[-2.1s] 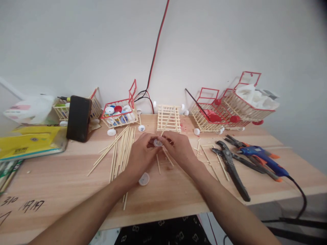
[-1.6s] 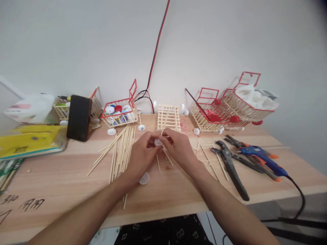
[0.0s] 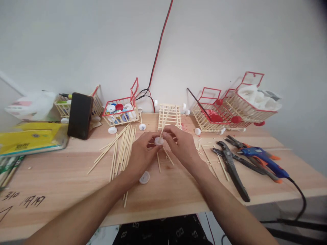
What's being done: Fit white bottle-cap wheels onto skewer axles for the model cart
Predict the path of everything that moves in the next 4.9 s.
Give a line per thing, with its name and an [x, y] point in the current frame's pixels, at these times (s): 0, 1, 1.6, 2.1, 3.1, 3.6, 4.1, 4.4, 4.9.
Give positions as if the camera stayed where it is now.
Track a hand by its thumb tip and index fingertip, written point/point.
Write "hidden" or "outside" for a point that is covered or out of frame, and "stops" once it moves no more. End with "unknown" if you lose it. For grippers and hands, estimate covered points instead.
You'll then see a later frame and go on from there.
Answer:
right hand: [165, 134]/[162, 134] [162, 136]/[164, 141] [163, 136]/[164, 141] [163, 137]/[164, 141] stops

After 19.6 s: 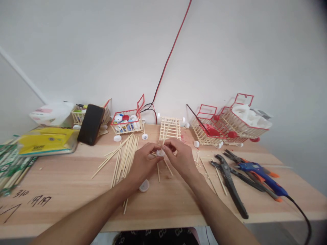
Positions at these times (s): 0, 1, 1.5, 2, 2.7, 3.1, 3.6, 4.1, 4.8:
right hand: [164, 146]/[163, 149] [163, 147]/[163, 150] [165, 145]/[163, 147] [165, 146]/[163, 149] [164, 146]/[162, 148] [182, 134]/[180, 140] unknown

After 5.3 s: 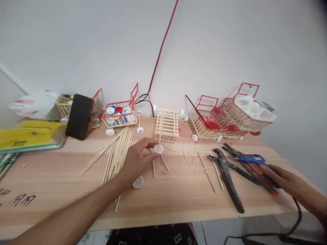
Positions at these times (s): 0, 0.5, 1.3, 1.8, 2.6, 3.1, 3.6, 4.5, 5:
short wooden skewer axle: [160, 136] [161, 135] [163, 136] [164, 133] [166, 133] stops
blue hot glue gun: [259, 164] [283, 167] [223, 153] [184, 143] [180, 144] [179, 145] [180, 145] [178, 147] [177, 148]
right hand: [257, 165]/[259, 166] [281, 167]/[270, 170] unknown

